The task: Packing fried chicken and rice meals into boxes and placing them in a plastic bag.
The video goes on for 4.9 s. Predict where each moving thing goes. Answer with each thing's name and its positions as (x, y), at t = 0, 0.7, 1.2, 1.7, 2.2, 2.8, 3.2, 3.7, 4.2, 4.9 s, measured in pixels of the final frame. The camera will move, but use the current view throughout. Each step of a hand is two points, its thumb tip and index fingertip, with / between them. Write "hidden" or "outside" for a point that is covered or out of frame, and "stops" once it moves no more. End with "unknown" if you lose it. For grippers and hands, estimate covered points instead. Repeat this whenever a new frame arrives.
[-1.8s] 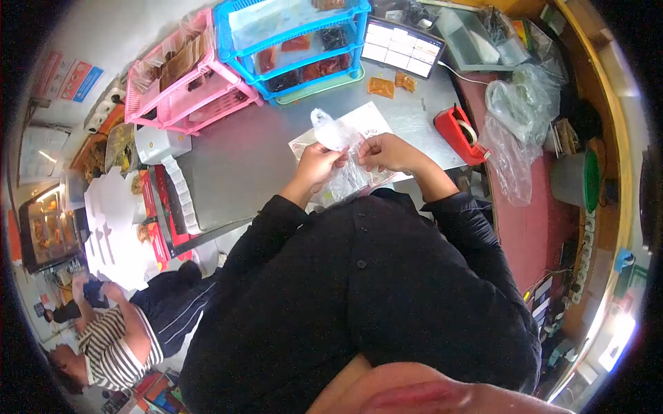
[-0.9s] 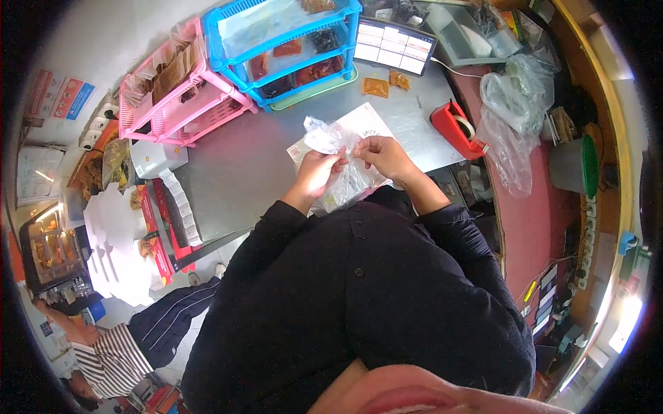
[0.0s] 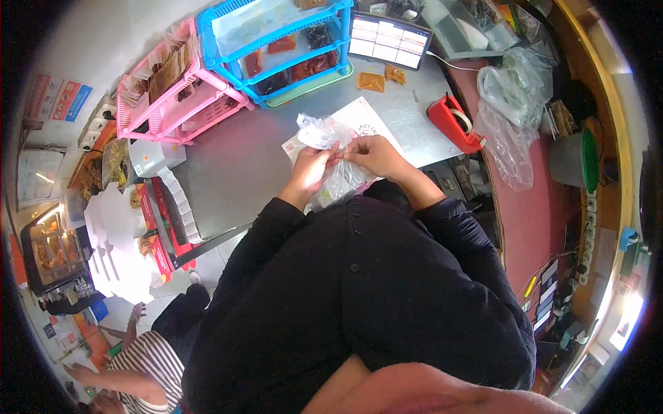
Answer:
clear plastic bag of meal boxes: (340, 150) (357, 147) (496, 218) (553, 256) (551, 249) stops
left hand: (335, 144)/(336, 143) (313, 145)/(311, 139) (481, 189)/(484, 173) (558, 228)/(556, 228) (556, 225)/(554, 224) (556, 224)/(553, 223) (557, 227)/(555, 227) (552, 223)/(551, 223) (556, 227)/(554, 230) (555, 229)/(554, 221)
right hand: (347, 155)/(348, 155) (331, 162)/(332, 160) (534, 262)/(538, 259) (538, 294)/(545, 294) (541, 285)/(549, 282) (542, 292)/(548, 293) (540, 285)/(547, 282) (533, 296)/(536, 293) (576, 326)/(581, 318) unknown

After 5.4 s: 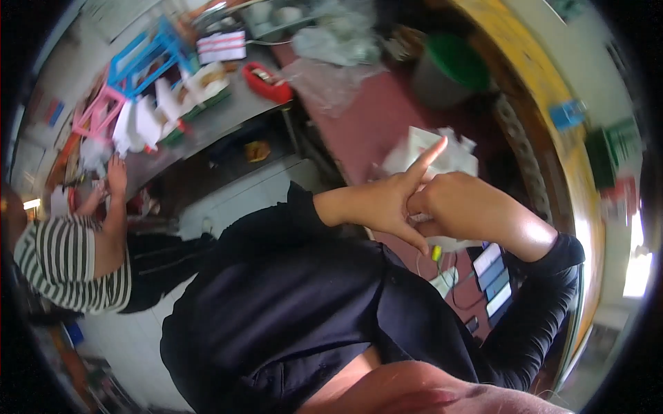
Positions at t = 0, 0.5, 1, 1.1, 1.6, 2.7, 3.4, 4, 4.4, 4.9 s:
clear plastic bag of meal boxes: (435, 160) (435, 160) (435, 160) (435, 160) (435, 160) (435, 160) (433, 173) (427, 183) (520, 250) (623, 293)
long white receipt: (423, 202) (215, 94) (210, 82) (211, 80) (202, 101) (348, 158) (446, 208) (445, 210) (512, 291) hidden
left hand: (425, 243)/(445, 159) (216, 106)/(220, 100) (212, 92)/(217, 88) (212, 91)/(216, 87) (200, 106)/(203, 102) (333, 159)/(350, 158) (447, 203)/(460, 174) (433, 160)/(440, 146) (610, 140)/(591, 126) (526, 134)/(512, 126)
right hand: (421, 237)/(422, 220) (293, 80)/(303, 82) (274, 72)/(284, 73) (285, 73)/(293, 79) (348, 118)/(358, 123) (393, 138)/(393, 143) (442, 188)/(448, 189) (440, 169)/(453, 157) (542, 232)/(540, 236) (619, 236)/(623, 228)

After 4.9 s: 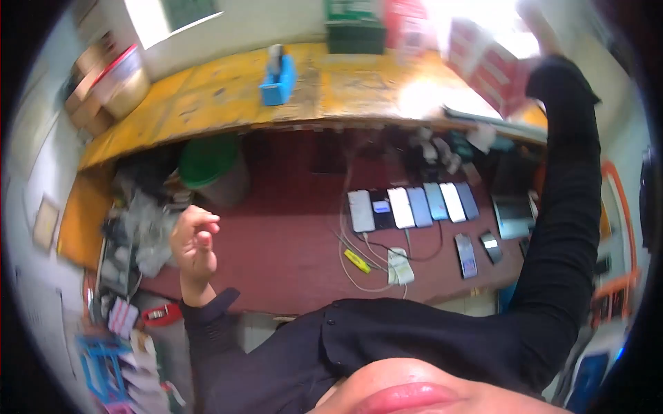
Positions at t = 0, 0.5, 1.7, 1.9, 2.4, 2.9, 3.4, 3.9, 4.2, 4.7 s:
clear plastic bag of meal boxes: (492, 64) (293, 174) hidden hidden hidden hidden hidden hidden hidden hidden
empty clear plastic bag: (193, 257) (193, 257) (149, 299) (148, 345) (185, 379) outside outside (271, 279) hidden hidden
left hand: (201, 239)/(209, 224) (168, 320)/(176, 311) (159, 341)/(172, 331) (142, 332)/(159, 317) (187, 391)/(178, 380) outside outside outside outside (191, 394)/(184, 394)
right hand: (418, 50)/(412, 40) (292, 262)/(266, 252) (156, 293)/(161, 287) (158, 361)/(148, 346) (195, 374)/(184, 378) outside outside (273, 298)/(278, 288) (242, 312)/(251, 308) (145, 319)/(150, 311)

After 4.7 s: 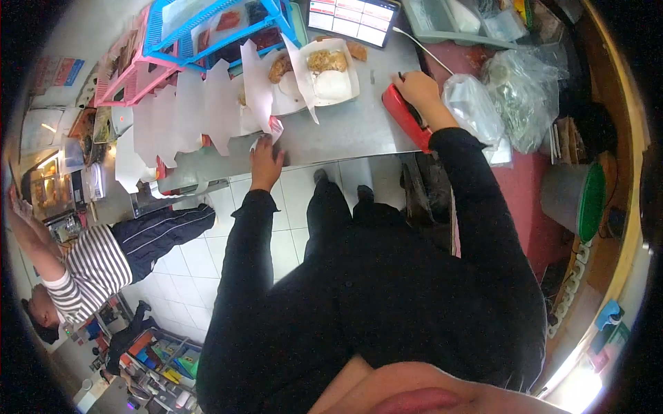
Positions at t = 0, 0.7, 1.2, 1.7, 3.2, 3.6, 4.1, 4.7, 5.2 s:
white order slip with yellow highlight: (269, 135) (368, 128) (371, 116) (370, 117) (370, 114) (387, 102) hidden hidden hidden
red tape dispenser: (407, 116) (428, 109) (428, 109) (428, 109) (424, 105) (422, 107) stops
black pen: (401, 79) (397, 102) (402, 131) (403, 125) (423, 62) (416, 74) stops
left hand: (281, 151)/(271, 139) (361, 142)/(371, 126) (368, 139)/(368, 116) (367, 141)/(370, 118) (367, 141)/(369, 117) (382, 129)/(383, 107) (331, 169)/(333, 159) (283, 324)/(289, 325) (261, 345)/(264, 342)
right hand: (396, 72)/(409, 76) (388, 100)/(388, 98) (387, 138)/(389, 136) (388, 130)/(390, 128) (420, 77)/(434, 70) (409, 93)/(422, 75) (402, 84)/(410, 54) (162, 296)/(153, 293) (156, 347)/(156, 344)

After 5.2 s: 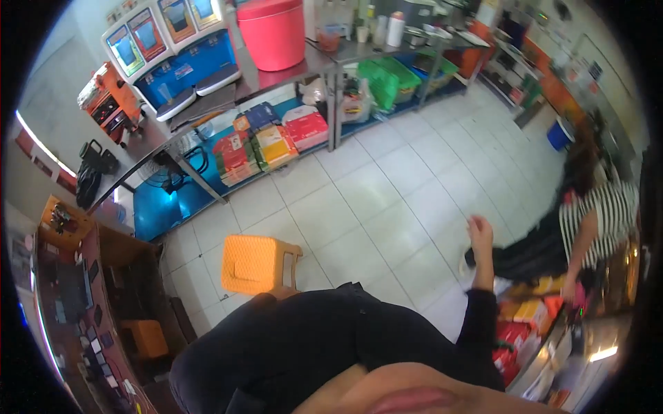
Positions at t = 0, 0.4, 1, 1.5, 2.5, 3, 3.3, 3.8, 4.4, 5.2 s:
clear plastic jug of sauce packets: (329, 38) (329, 38) (337, 41) (321, 67) outside outside hidden hidden hidden hidden
left hand: (291, 286)/(289, 287) (280, 231)/(279, 233) (318, 230)/(313, 237) (317, 276)/(315, 281) outside outside unknown
right hand: (471, 223)/(471, 220) (357, 43)/(356, 46) (348, 36)/(350, 43) (309, 61)/(306, 65) outside outside outside unknown

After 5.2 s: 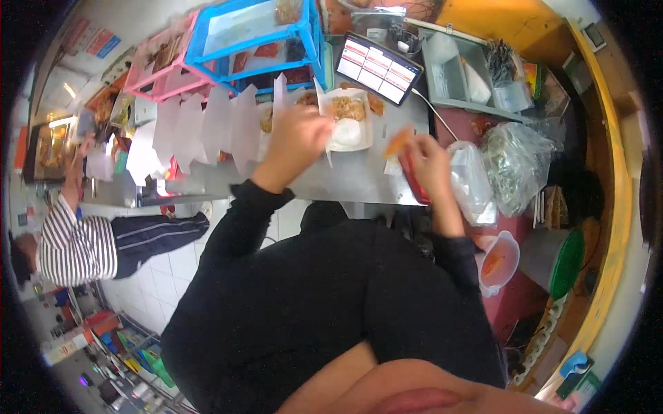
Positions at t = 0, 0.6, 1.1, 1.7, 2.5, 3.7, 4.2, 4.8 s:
orange sauce packet: (309, 103) (298, 126) (292, 141) stops
orange sauce packet: (399, 143) (355, 126) (321, 116) (321, 116) (321, 116) (321, 116) hidden hidden
orange sauce packet: hidden hidden hidden (508, 249) (519, 237) (255, 157) stops
left hand: (337, 129)/(331, 130) (420, 152)/(418, 131) (505, 259)/(515, 242) (505, 247)/(504, 239) (516, 233)/(514, 227) (454, 217)/(470, 194) (500, 251)/(500, 247) (496, 248)/(494, 244)
right hand: (413, 144)/(415, 142) (497, 244)/(499, 239) (488, 249)/(485, 246) (517, 262)/(517, 259) (499, 253)/(498, 253) (515, 258)/(513, 253) (514, 264)/(528, 250) (502, 252)/(502, 255)

